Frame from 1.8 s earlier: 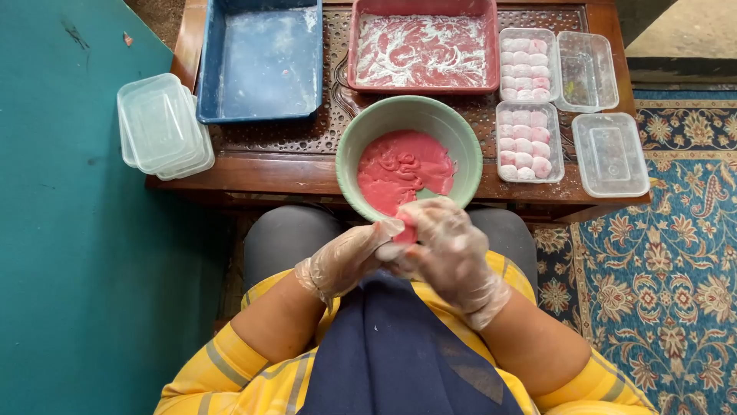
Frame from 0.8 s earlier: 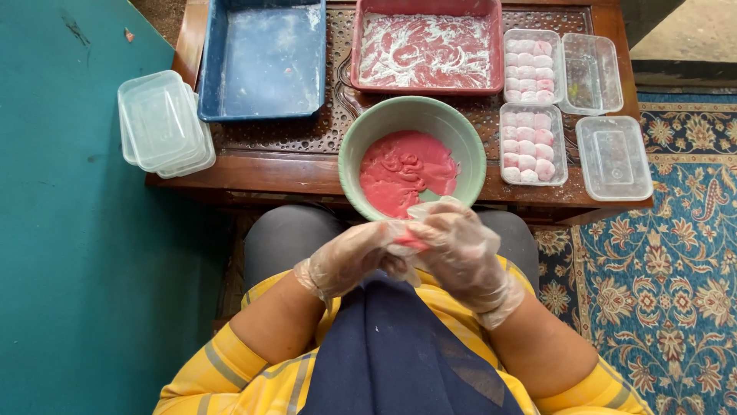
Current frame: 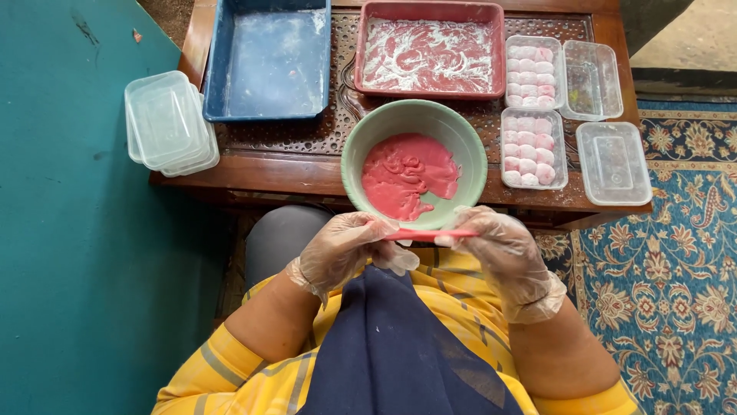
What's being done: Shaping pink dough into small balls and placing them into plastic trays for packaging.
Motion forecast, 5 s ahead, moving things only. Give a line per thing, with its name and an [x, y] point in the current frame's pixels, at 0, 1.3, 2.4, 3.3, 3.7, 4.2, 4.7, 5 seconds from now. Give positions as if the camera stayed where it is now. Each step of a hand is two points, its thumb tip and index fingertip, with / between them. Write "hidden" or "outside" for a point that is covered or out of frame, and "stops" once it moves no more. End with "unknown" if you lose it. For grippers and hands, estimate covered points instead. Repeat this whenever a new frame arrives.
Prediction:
small piece of pink dough: [426, 235] [402, 234] [415, 241] [407, 237] [416, 240] [416, 230] [423, 243] [428, 236]
left hand: [390, 229]/[397, 235] [418, 241]/[424, 247] [427, 252]/[434, 252] [420, 244]/[420, 251] [407, 249]/[407, 250] [414, 240]/[414, 243] [408, 238]/[407, 246] [396, 231]/[397, 243]
right hand: [451, 242]/[448, 238] [399, 250]/[403, 227] [406, 256]/[412, 232] [409, 250]/[409, 237] [434, 244]/[433, 243] [421, 253]/[433, 217] [433, 247]/[429, 245] [463, 240]/[460, 235]

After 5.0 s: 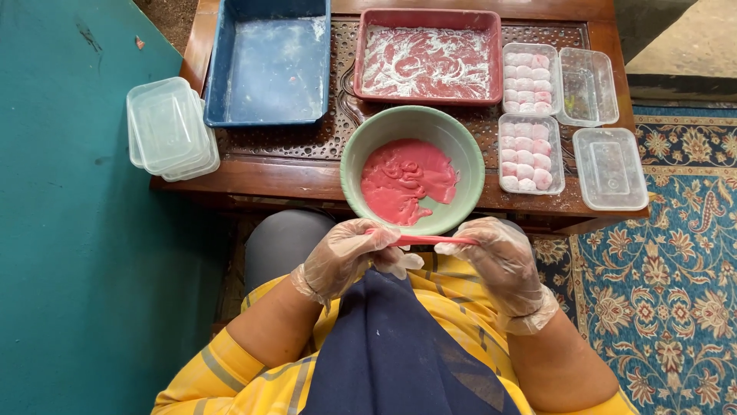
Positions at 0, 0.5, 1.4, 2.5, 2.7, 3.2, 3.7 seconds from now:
small piece of pink dough: [426, 240] [404, 240] hidden hidden [419, 247] [432, 236] [448, 219]
left hand: [394, 234]/[395, 246] [420, 243]/[419, 254] [419, 232]/[428, 246] [420, 242]/[421, 249] [416, 249]/[412, 256] [397, 232]/[407, 240] [410, 278]/[434, 250]
right hand: [461, 243]/[457, 239] [411, 245]/[410, 233] [393, 265]/[404, 225] [402, 246]/[407, 232] [417, 247]/[415, 244] [451, 247]/[450, 228] [447, 221]/[447, 224]

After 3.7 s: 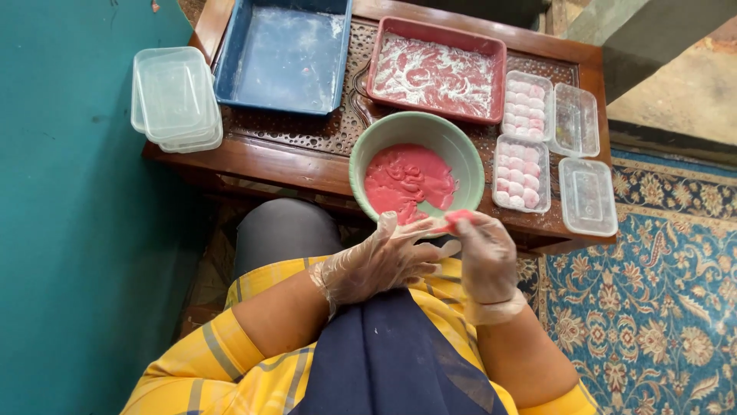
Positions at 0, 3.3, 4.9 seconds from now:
left hand: [416, 270]/[443, 246] [394, 207]/[429, 154] [406, 173]/[474, 166]
right hand: [456, 220]/[456, 223] [479, 216]/[477, 169] [398, 258]/[412, 203]

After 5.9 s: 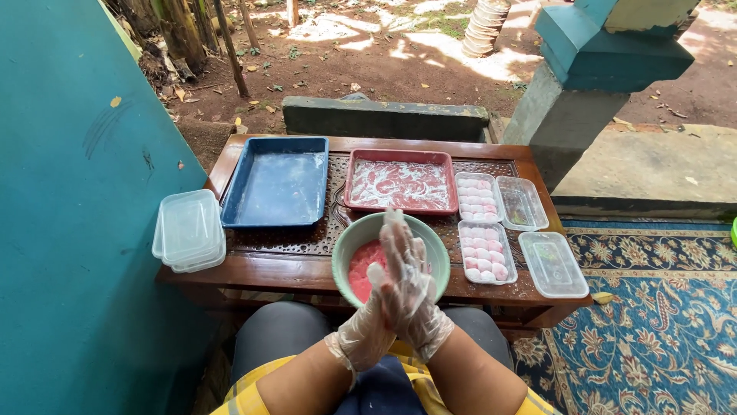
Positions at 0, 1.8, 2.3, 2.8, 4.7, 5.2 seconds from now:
left hand: [361, 282]/[403, 250] [352, 268]/[413, 260] [339, 288]/[384, 259] [343, 324]/[344, 266] [394, 244]/[403, 215] [392, 262]/[405, 231]
right hand: [386, 287]/[388, 236] [374, 307]/[375, 252] [350, 357]/[349, 296] [367, 317]/[369, 256] [400, 300]/[415, 243] [417, 255]/[410, 213]

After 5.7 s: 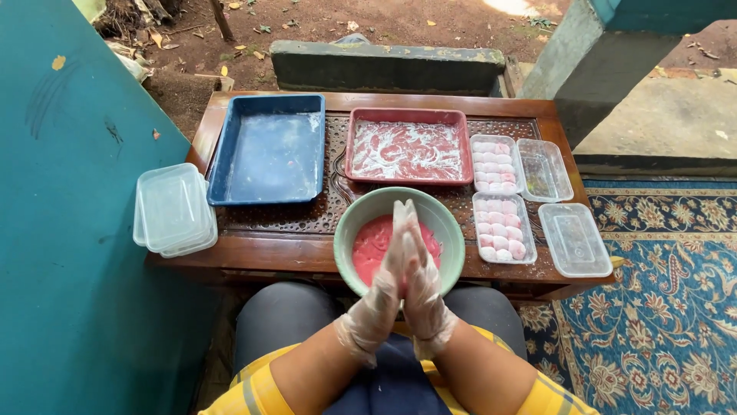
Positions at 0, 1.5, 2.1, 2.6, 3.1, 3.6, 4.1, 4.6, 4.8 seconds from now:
small piece of pink dough: hidden [364, 139] [361, 130] [349, 144] hidden hidden hidden hidden [376, 148]
left hand: [390, 272]/[403, 217] [355, 171]/[355, 158] [356, 177]/[357, 166] stops
right hand: [396, 273]/[402, 226] [401, 180]/[399, 180] [381, 150]/[375, 141] [372, 145]/[368, 148] [372, 149]/[369, 159] [364, 159]/[365, 146] [354, 163]/[354, 145] [361, 159]/[363, 145] [378, 147]/[379, 142]

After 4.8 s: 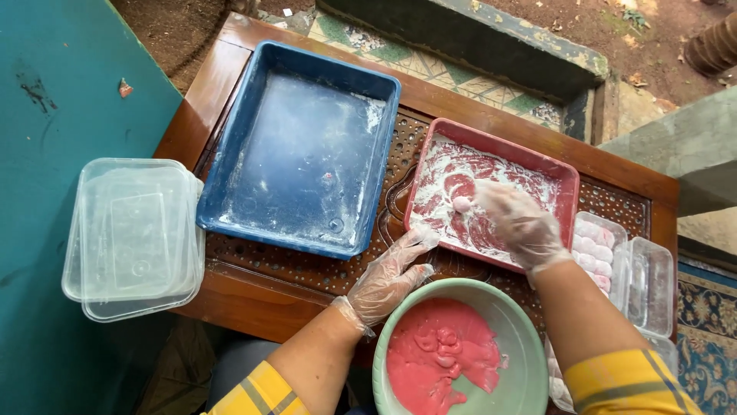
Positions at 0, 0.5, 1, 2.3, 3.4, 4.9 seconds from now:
small piece of pink dough: [462, 204] [460, 208] [463, 211] [639, 404] hidden [591, 394]
left hand: [435, 265]/[435, 241] [433, 263]/[433, 241] [433, 262]/[433, 241] outside/[684, 378] [613, 389]/[647, 362] outside/[601, 403]
right hand: [470, 209]/[467, 193] [457, 214]/[458, 203] [456, 223]/[460, 199] outside/[638, 409] outside/[636, 410] [613, 403]/[617, 397]

